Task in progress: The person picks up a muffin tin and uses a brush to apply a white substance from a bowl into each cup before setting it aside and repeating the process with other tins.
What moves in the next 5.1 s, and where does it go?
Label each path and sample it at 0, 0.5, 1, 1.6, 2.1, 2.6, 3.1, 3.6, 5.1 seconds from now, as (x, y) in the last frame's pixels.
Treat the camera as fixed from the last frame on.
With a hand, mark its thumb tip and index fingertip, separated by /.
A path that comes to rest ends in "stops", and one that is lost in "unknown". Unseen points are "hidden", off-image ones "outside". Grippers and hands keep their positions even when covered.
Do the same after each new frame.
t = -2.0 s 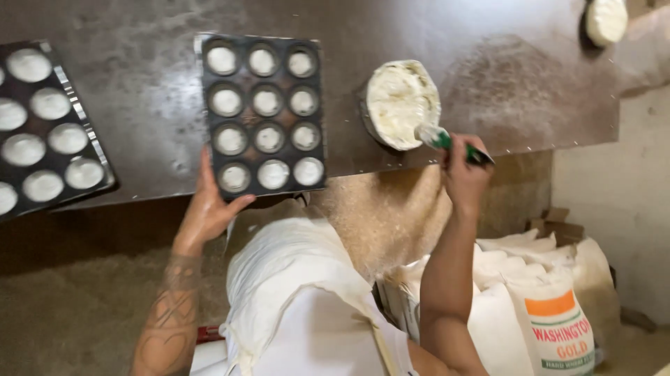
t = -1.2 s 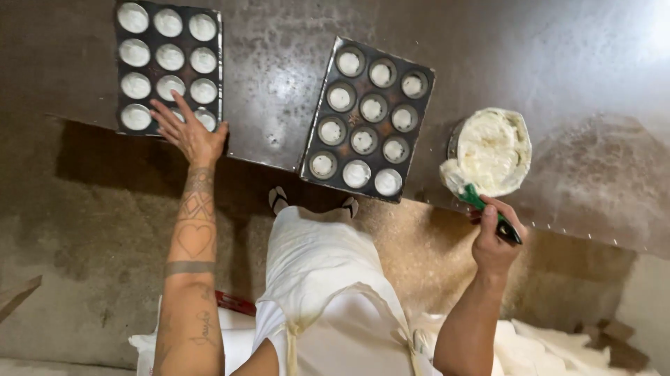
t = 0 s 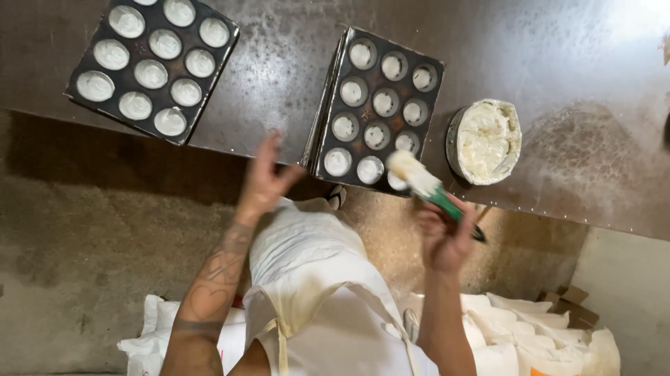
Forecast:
green-handled brush: (435, 195) (443, 195) (505, 208) (508, 187) (416, 133) (520, 196) (503, 172) (405, 162) (463, 156)
left hand: (299, 170)/(275, 133) (166, 124)/(160, 125) (143, 134)/(148, 144) (355, 188)/(321, 126) (350, 186)/(316, 123) (350, 186)/(318, 123) (346, 188)/(312, 125) (351, 190)/(317, 127) (348, 193)/(309, 130)
right hand: (475, 214)/(448, 196) (477, 214)/(457, 197) (516, 211)/(510, 206) (505, 190)/(507, 179) (416, 133)/(414, 137) (537, 201)/(527, 192) (509, 166)/(505, 171) (426, 185)/(405, 167) (472, 175)/(473, 161)

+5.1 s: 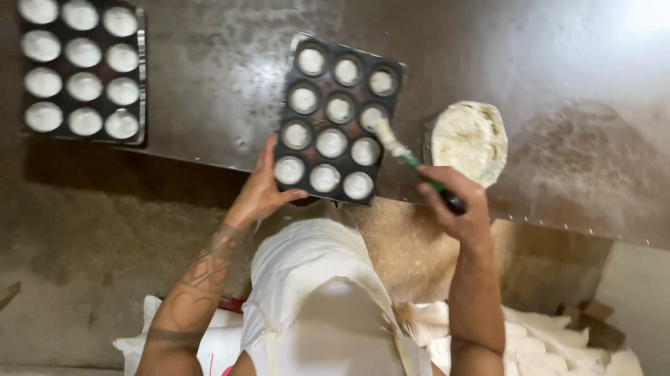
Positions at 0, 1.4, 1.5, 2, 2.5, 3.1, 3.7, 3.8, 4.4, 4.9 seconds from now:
green-handled brush: (415, 163) (483, 182) (497, 190) (382, 125) (426, 148) (466, 229) (505, 186) (494, 178) (351, 144) (347, 100)
left hand: (308, 196)/(269, 131) (309, 195)/(278, 128) (311, 194)/(278, 127) (308, 197)/(270, 128) (306, 195)/(267, 129) (377, 95)/(372, 76) (204, 126)/(200, 125) (149, 174)/(118, 167) (271, 192)/(228, 121) (283, 190)/(247, 121)
right hand: (423, 184)/(425, 169) (489, 174)/(487, 178) (505, 186)/(497, 188) (374, 131)/(382, 133) (453, 162)/(436, 153) (488, 243)/(475, 232) (513, 187)/(506, 185) (501, 172)/(496, 173) (361, 170)/(349, 149) (361, 81)/(350, 91)

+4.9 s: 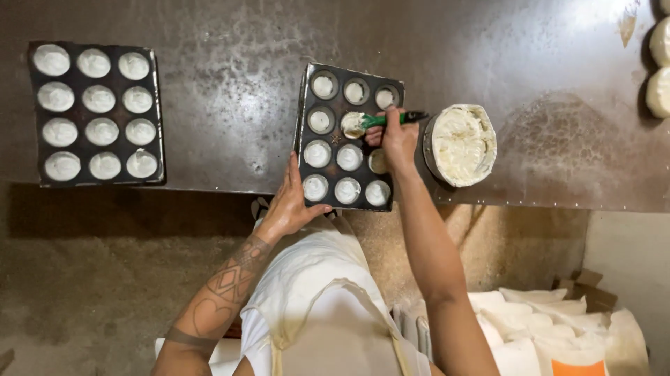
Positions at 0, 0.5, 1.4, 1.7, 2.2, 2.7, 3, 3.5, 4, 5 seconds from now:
green-handled brush: (377, 121) (503, 183) (341, 134) (340, 106) (498, 184) (480, 178) (444, 132) (401, 110) (417, 96) (453, 140)
right hand: (389, 103)/(378, 113) (511, 185)/(506, 183) (354, 154)/(346, 142) (342, 84)/(339, 100) (501, 193)/(495, 188) (477, 183)/(480, 171) (450, 159)/(447, 135) (421, 133)/(404, 118) (434, 82)/(416, 87) (459, 164)/(460, 145)

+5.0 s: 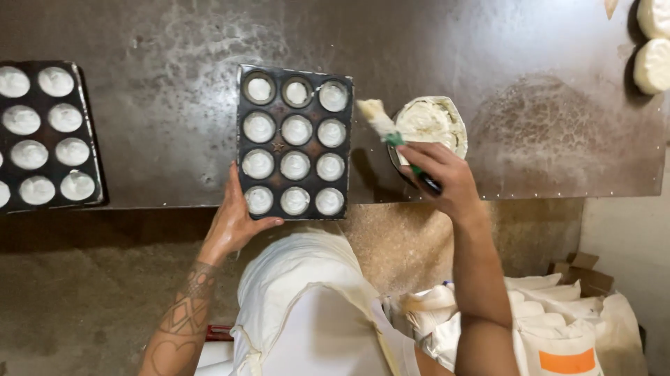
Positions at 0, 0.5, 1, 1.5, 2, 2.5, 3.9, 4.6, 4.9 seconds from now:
green-handled brush: (396, 142) (335, 93) (450, 140) (452, 157) (306, 97) (375, 106) (270, 73) (367, 178) (365, 178)
left hand: (282, 222)/(229, 162) (284, 222)/(232, 158) (284, 222)/(233, 160) (286, 221)/(234, 159) (287, 221)/(236, 157) (286, 225)/(236, 161) (290, 224)/(240, 160) (278, 214)/(242, 174) (262, 202)/(252, 188)
right hand: (404, 168)/(402, 148) (334, 98)/(340, 96) (477, 156)/(462, 141) (456, 159)/(454, 151) (311, 113)/(308, 105) (409, 127)/(388, 111) (264, 70)/(270, 69) (402, 184)/(380, 174) (399, 185)/(377, 174)

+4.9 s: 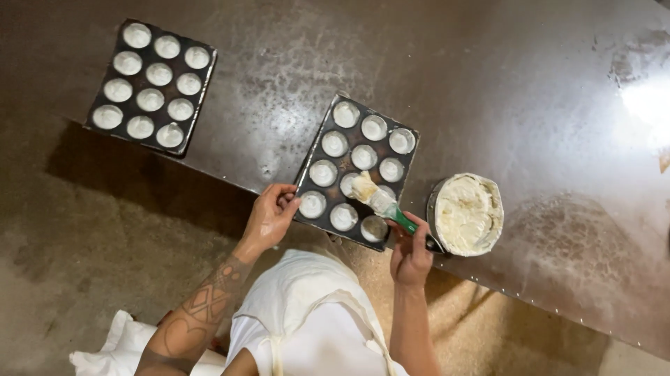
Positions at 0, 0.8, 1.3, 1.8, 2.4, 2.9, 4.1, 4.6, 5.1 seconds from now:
green-handled brush: (396, 213) (435, 210) (412, 212) (392, 207) (402, 232) (471, 287) (495, 263) (380, 218) (497, 261)
dark twelve-cup muffin tin with rust spot: (357, 171) (161, 94) (168, 91) (178, 93) stops
left hand: (300, 201)/(295, 187) (186, 137)/(174, 127) (201, 149)/(186, 142) (141, 123)/(140, 131) (147, 126)/(141, 134) (337, 230)/(310, 169) (335, 231)/(320, 167) (330, 226)/(305, 166) (329, 227)/(310, 167)
right hand: (425, 229)/(407, 214) (461, 237)/(450, 216) (438, 235)/(428, 217) (419, 230)/(406, 212) (427, 257)/(416, 235) (495, 313)/(480, 291) (498, 271)/(501, 266) (380, 212)/(376, 217) (503, 268)/(500, 261)

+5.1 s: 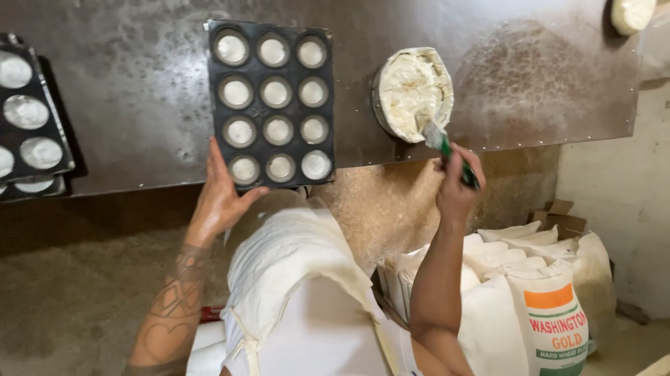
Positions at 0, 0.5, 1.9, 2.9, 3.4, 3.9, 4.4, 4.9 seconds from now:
green-handled brush: (447, 149) (434, 120) (421, 114) (257, 151) (443, 159) (432, 129) (311, 145) (361, 138)
left hand: (267, 192)/(209, 138) (266, 195)/(207, 141) (260, 191)/(202, 134) (265, 189)/(209, 133) (273, 194)/(209, 133) (265, 194)/(196, 130) stops
right hand: (454, 156)/(450, 148) (440, 118)/(436, 118) (428, 105)/(427, 111) (248, 136)/(251, 148) (456, 163)/(448, 157) (436, 125)/(430, 129) (323, 166)/(311, 150) (392, 146)/(370, 138)

